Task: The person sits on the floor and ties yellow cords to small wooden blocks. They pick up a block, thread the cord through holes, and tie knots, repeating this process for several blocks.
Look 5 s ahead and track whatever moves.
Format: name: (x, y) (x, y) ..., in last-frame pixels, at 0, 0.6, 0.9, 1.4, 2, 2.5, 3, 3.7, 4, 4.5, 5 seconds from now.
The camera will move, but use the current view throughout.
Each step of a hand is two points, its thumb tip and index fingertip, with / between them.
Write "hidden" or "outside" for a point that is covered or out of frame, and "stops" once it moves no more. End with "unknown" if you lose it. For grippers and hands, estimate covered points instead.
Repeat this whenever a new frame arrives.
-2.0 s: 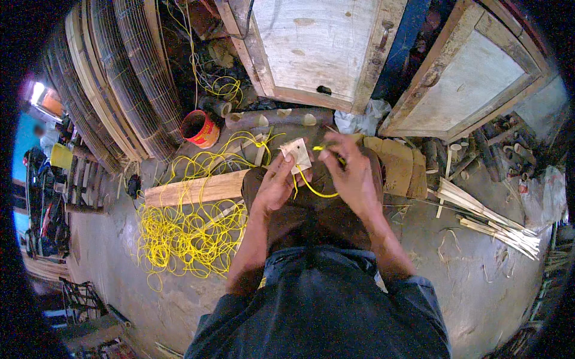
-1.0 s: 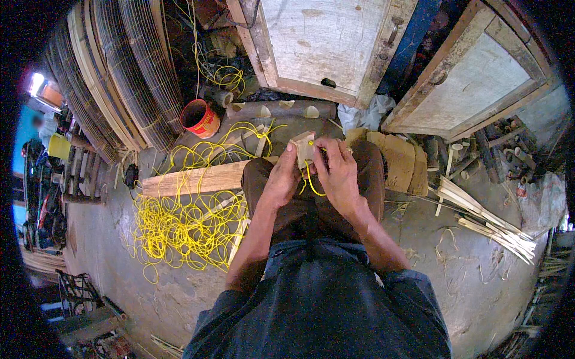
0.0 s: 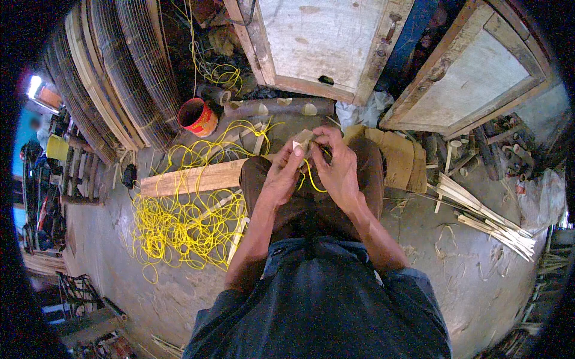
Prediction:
small wooden block with holes: (303, 144) (303, 147) (301, 154) (276, 157) (308, 169) (302, 165) (302, 170) (308, 183) (302, 180) (300, 179) (298, 177)
short yellow cord: (313, 182) (312, 174) (309, 177) (304, 157) (314, 190) (269, 125) (310, 138) (319, 144) (314, 148) (313, 178) (288, 166)
left hand: (299, 145)/(301, 137) (300, 148)/(306, 144) (288, 144)/(301, 144) (251, 143)/(263, 145) (301, 153)/(305, 156) (291, 149)/(304, 155) (297, 154)/(296, 161) (308, 170)/(309, 174) (298, 164)/(303, 170) (307, 176)/(303, 178) (291, 159)/(297, 171)
right hand: (315, 146)/(317, 134) (320, 150)/(319, 133) (312, 157)/(313, 139) (328, 160)/(309, 162) (289, 135)/(293, 134) (310, 115)/(321, 102) (308, 167)/(316, 157) (316, 146)/(321, 147) (316, 157)/(322, 157) (309, 157)/(308, 149) (307, 171)/(304, 167)

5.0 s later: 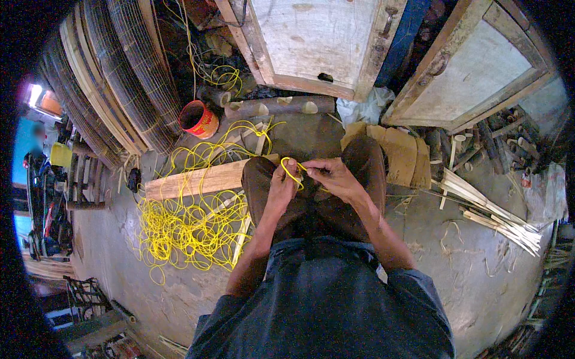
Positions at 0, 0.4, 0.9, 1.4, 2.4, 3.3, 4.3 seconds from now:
small wooden block with holes: (298, 178) (300, 177) (305, 179) (298, 181) (286, 173) (315, 181) (319, 191)
short yellow cord: (287, 167) (290, 168) (297, 175) (289, 177) (286, 159) (313, 170) (327, 171)
left hand: (291, 160)/(297, 172) (295, 160)/(299, 167) (299, 166)/(298, 166) (296, 159)/(299, 169) (282, 154)/(291, 166) (306, 164)/(312, 157) (321, 178)/(314, 183)
right hand: (307, 172)/(304, 167) (305, 174)/(306, 165) (307, 168)/(310, 159) (311, 177)/(315, 174) (376, 160)/(377, 151) (347, 147)/(344, 158) (328, 171)/(325, 181)

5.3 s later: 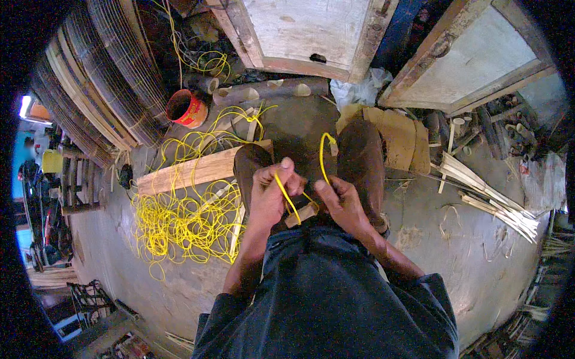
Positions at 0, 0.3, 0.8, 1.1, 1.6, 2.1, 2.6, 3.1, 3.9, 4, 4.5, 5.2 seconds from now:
small wooden block with holes: (302, 215) (305, 208) (303, 192) (304, 196) (304, 189) (304, 183) (306, 183) (306, 187) hidden hidden hidden (321, 153)
short yellow cord: (319, 175) (308, 172) (314, 162) (319, 164) (312, 158) (323, 159) (316, 150) (314, 154) (316, 172) (315, 166) (319, 166) (323, 149)
left hand: (286, 160)/(292, 185) (308, 165)/(309, 173) (313, 181)/(316, 180) (309, 183)/(309, 183) (305, 173)/(301, 170) (303, 167)/(307, 175) (304, 166)/(307, 168) (309, 179)/(309, 168) (312, 173)/(311, 167) (314, 175)/(313, 169) (306, 169)/(310, 166) (269, 163)/(275, 177)
right hand: (316, 184)/(318, 193) (311, 184)/(309, 180) (317, 157)/(314, 160) (322, 157)/(320, 161) (317, 169)/(320, 165) (331, 156)/(330, 153) (319, 172)/(319, 165) (320, 166)/(321, 156) (326, 165)/(324, 165) (325, 164)/(324, 163) (329, 155)/(328, 149) (337, 129)/(339, 125)

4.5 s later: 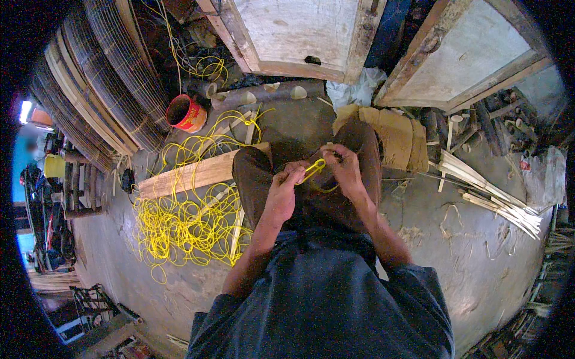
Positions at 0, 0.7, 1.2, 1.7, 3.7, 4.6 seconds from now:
small wooden block with holes: hidden (317, 154) (327, 163) (310, 181) (314, 192) (301, 191)
short yellow cord: (315, 167) (319, 149) (321, 162) (308, 150) (327, 163) (304, 172)
left hand: (302, 170)/(306, 167) (264, 163)/(271, 177) (276, 180)/(279, 194) (275, 157)/(280, 157) (312, 167)/(317, 176) (297, 171)/(299, 177)
right hand: (325, 156)/(324, 150) (334, 131)/(336, 126) (327, 133)/(329, 123) (312, 168)/(308, 172) (348, 118)/(351, 136) (314, 174)/(313, 165)

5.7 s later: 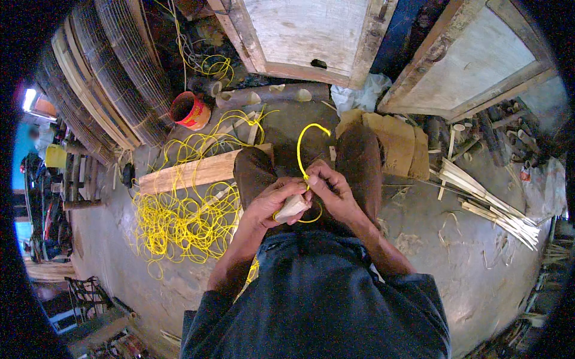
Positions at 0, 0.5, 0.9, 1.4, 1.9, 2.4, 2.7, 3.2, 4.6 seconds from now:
small wooden block with holes: (292, 209) (308, 225) (294, 211) (305, 204) (305, 206) (312, 197) (321, 202) (314, 161) (311, 133)
short yellow cord: (304, 172) (325, 228) (320, 193) (317, 190) (321, 184) (323, 174) (325, 184) (315, 133) (320, 118)
left hand: (303, 185)/(309, 198) (318, 209)/(328, 209) (302, 189)/(306, 195) (309, 184)/(310, 188) (311, 194)/(312, 189) (308, 178)/(317, 185) (317, 189)/(324, 198) (294, 157)/(299, 153) (264, 203)/(262, 207)
right hand: (311, 178)/(308, 185) (329, 180)/(318, 188) (339, 202)/(349, 204) (323, 190)/(324, 182) (329, 184)/(339, 177) (342, 145)/(336, 153) (341, 134)/(341, 144) (307, 170)/(309, 145) (291, 160)/(291, 151)

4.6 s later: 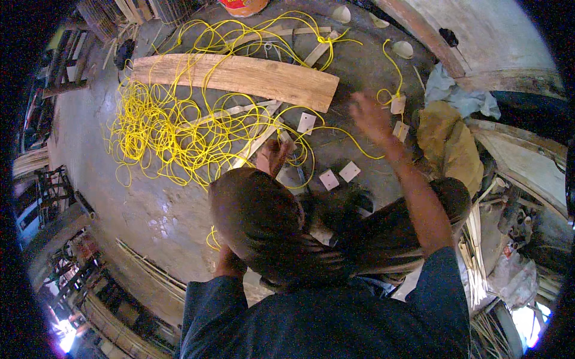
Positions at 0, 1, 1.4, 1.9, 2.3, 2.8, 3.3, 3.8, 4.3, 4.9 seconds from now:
small wooden block with holes: hidden (433, 53) (438, 52) (344, 127) hidden hidden hidden hidden hidden hidden
long doubled yellow cord: hidden (300, 96) (289, 119) (317, 135) (367, 142) (367, 142) (367, 142) (367, 142) hidden hidden
long knotted yellow cord: (325, 39) (325, 39) (325, 39) (325, 39) (325, 39) (325, 39) (315, 31) (342, 133) (368, 158) (359, 153)
left hand: (290, 144)/(283, 145) (173, 169)/(178, 174) (127, 243)/(134, 250) (149, 263)/(149, 264) (228, 143)/(227, 138) (306, 67)/(310, 64) (294, 42)/(293, 39) (331, 141)/(337, 126) (362, 162)/(368, 152) (356, 159)/(357, 156)
right hand: (351, 110)/(354, 99) (435, 50)/(437, 39) (442, 50)/(442, 51) (349, 124)/(354, 120) (397, 112)/(399, 108) (453, 162)/(453, 158) (435, 135)/(436, 129) (350, 148)/(351, 137) (382, 170)/(385, 162) (368, 167)/(376, 154)

